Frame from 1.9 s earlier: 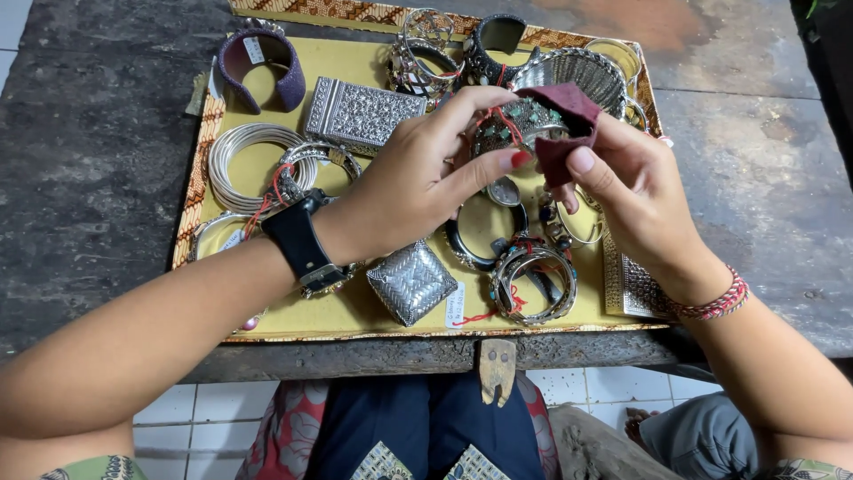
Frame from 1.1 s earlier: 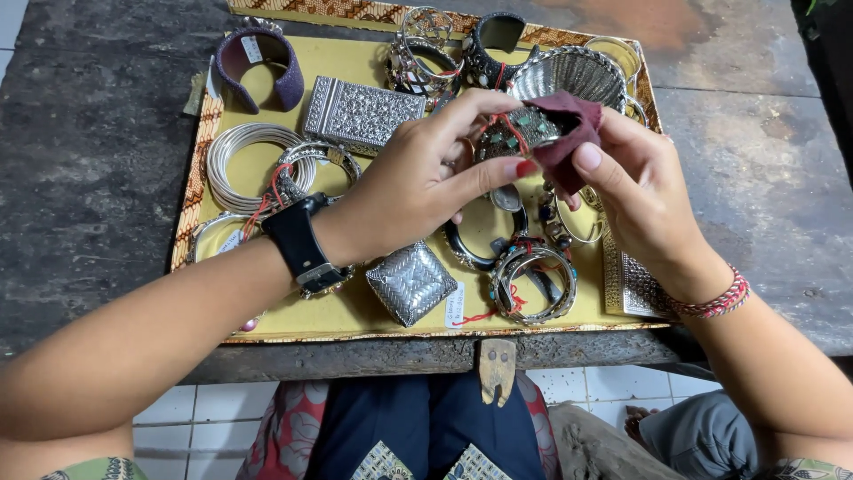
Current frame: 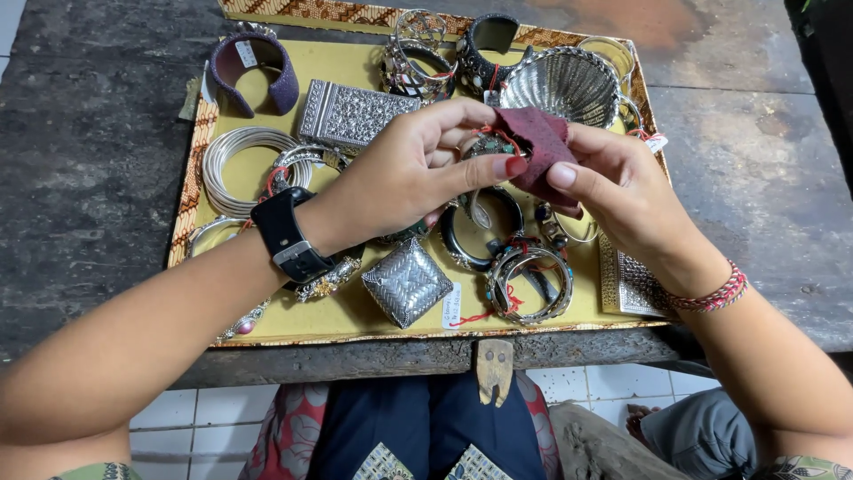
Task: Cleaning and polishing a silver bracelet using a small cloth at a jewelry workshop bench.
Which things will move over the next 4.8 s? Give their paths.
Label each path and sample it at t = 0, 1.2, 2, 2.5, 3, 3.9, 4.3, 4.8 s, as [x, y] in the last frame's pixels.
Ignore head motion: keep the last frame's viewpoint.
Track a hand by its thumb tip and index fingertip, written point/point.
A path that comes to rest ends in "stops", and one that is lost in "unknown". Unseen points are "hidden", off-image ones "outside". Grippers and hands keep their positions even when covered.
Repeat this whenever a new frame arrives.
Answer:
ornate silver bracelet with green stones: [496, 147] [491, 156] [484, 158] [479, 156] [476, 158] [457, 131] [448, 117] [450, 123]
maroon polishing cloth: [538, 152] [522, 151] [522, 152] [527, 162] [525, 164] [495, 132] [480, 149] [494, 147]
left hand: [509, 165]/[514, 132] [507, 174]/[518, 140] [507, 173]/[516, 138] [506, 157]/[513, 133] [503, 147]/[490, 120] [468, 109]/[462, 88] [470, 109]/[473, 94] [480, 118]/[479, 116]
right hand: [553, 171]/[515, 147] [542, 177]/[516, 172] [559, 160]/[520, 174] [540, 185]/[515, 181] [522, 207]/[506, 152] [516, 116]/[498, 88] [493, 127]/[467, 79] [497, 121]/[479, 94]

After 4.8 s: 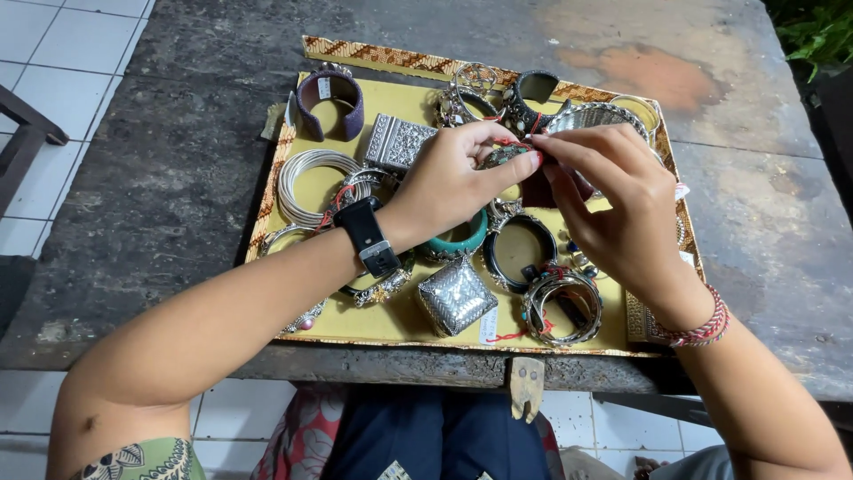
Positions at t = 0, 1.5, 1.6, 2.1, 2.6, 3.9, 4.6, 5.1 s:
ornate silver bracelet with green stones: [509, 161] [520, 168] [520, 167] [522, 172] [536, 146] [535, 146] [530, 142] [527, 141]
maroon polishing cloth: [546, 184] [545, 185] [547, 184] [552, 188] [559, 166] [550, 175] [546, 166] [556, 161]
left hand: [536, 159]/[531, 158] [544, 157]/[519, 141] [544, 162]/[521, 137] [551, 170]/[526, 157] [537, 149]/[521, 149] [527, 136]/[531, 138] [513, 124]/[522, 128] [505, 123]/[524, 130]
right hand: [550, 163]/[539, 140] [558, 166]/[538, 146] [562, 164]/[541, 142] [557, 168]/[531, 153] [571, 136]/[557, 129] [570, 145]/[559, 140] [549, 176]/[555, 137] [558, 162]/[562, 127]

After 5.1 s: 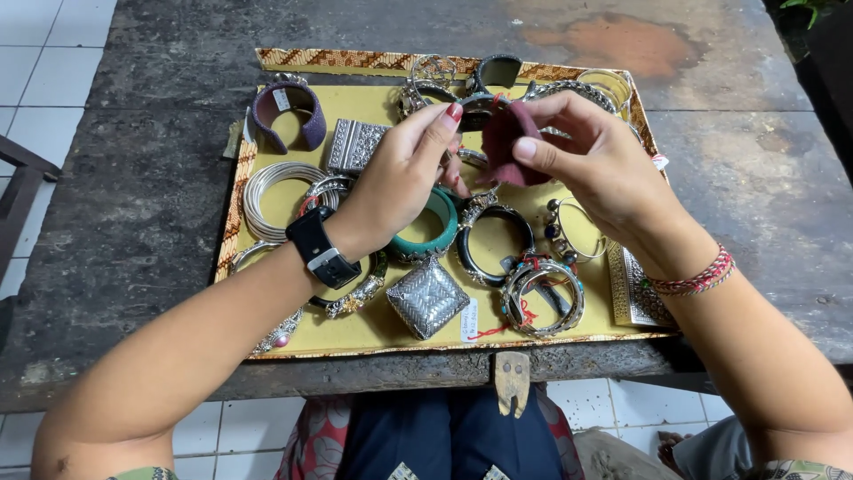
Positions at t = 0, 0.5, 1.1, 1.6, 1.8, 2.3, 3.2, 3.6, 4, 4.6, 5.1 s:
ornate silver bracelet with green stones: [480, 129] [494, 157] [499, 180] [500, 180] [499, 181] [497, 184] [495, 187] [494, 189] [496, 191] [486, 186] [479, 183]
maroon polishing cloth: [512, 147] [562, 97] [492, 165] [497, 167] [494, 167] [491, 167] [487, 170] [488, 177] [487, 180] [489, 173] [495, 184]
left hand: [452, 114]/[479, 119] [470, 138]/[476, 116] [474, 162]/[489, 134] [476, 160]/[489, 138] [484, 162]/[495, 144] [480, 166]/[497, 138] [472, 165]/[487, 129] [477, 167]/[488, 138] [476, 177]/[488, 150] [472, 146]/[483, 137] [475, 140]/[477, 137]
right hand: [512, 148]/[516, 111] [600, 80]/[587, 79] [506, 157]/[491, 135] [515, 156]/[496, 140] [513, 159]/[497, 143] [512, 160]/[496, 140] [509, 161]/[488, 150] [511, 168]/[496, 155] [504, 168]/[490, 163] [510, 166]/[482, 150] [515, 175]/[481, 147]

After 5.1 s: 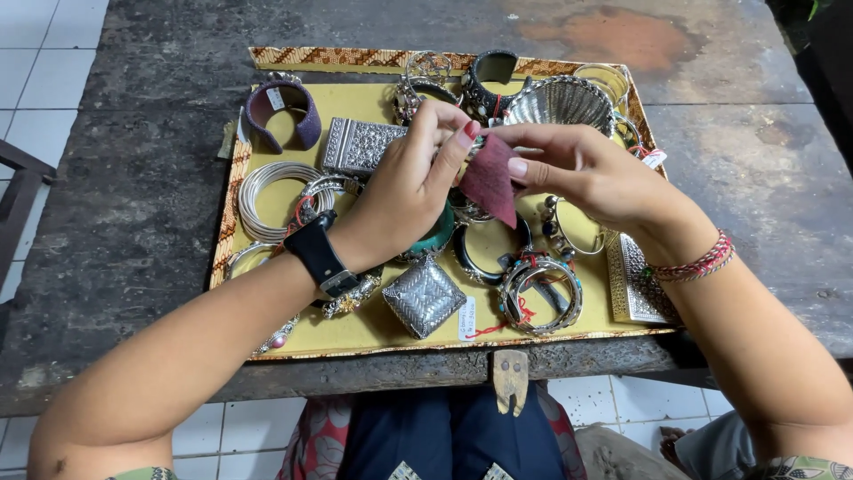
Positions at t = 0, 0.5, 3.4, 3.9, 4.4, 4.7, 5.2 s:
ornate silver bracelet with green stones: [475, 180] [479, 190] hidden hidden [476, 162] [474, 167] [479, 157]
maroon polishing cloth: [490, 180] [492, 184] hidden hidden [485, 142] [487, 149] [517, 145]
right hand: [510, 171]/[476, 143] [508, 177]/[475, 177] unknown

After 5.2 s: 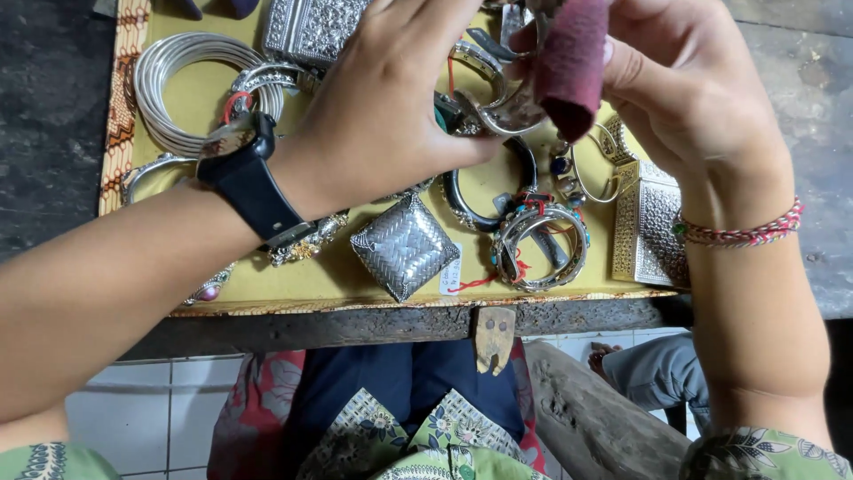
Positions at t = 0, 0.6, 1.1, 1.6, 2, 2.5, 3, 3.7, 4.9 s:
ornate silver bracelet with green stones: [513, 80] [514, 77] [519, 74] [523, 68] [525, 50] [529, 63] [529, 80] stops
maroon polishing cloth: [573, 69] [558, 63] [546, 70] [545, 57] [542, 30] [539, 25] [552, 39] [581, 37] [573, 35]
left hand: [513, 150]/outside [504, 163]/outside [499, 162]/outside [544, 153]/outside [543, 137]/outside [539, 140]/outside [538, 147]/outside [532, 135]/outside [530, 136]/outside
right hand: [586, 58]/[552, 21] [577, 49]/[559, 24] [561, 52]/[558, 38] [578, 42]/[569, 33] [585, 64]/[571, 18] [577, 48]/[568, 22] [583, 32]/[574, 29] [605, 28]/[592, 33] [607, 33]/[573, 3]

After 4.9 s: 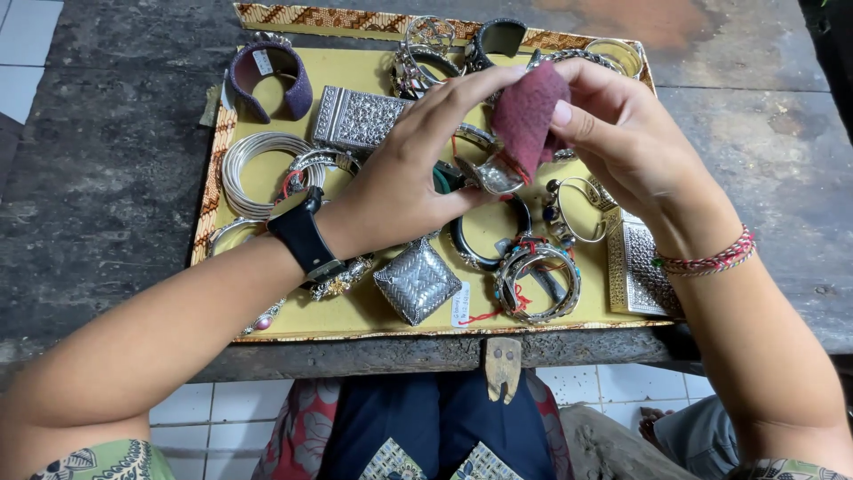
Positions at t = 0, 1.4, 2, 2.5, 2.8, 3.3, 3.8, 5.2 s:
ornate silver bracelet with green stones: [500, 149] [471, 109] [480, 135] [487, 140] [489, 141] [496, 139] [493, 118] [454, 115]
maroon polishing cloth: [529, 117] [509, 144] [508, 156] [507, 168] [496, 181] [489, 182] [509, 149] [493, 152]
left hand: [509, 190]/[511, 77] [492, 163]/[467, 72] [497, 168]/[527, 131] [494, 171]/[528, 142] [490, 167]/[522, 142] [503, 169]/[524, 142] [501, 189]/[507, 85] [498, 165]/[481, 51]
right hand: [549, 116]/[528, 96] [529, 140]/[511, 100] [524, 142]/[515, 114] [536, 154]/[522, 119] [525, 172]/[516, 111] [516, 175]/[515, 115] [519, 137]/[514, 97] [509, 147]/[511, 143]

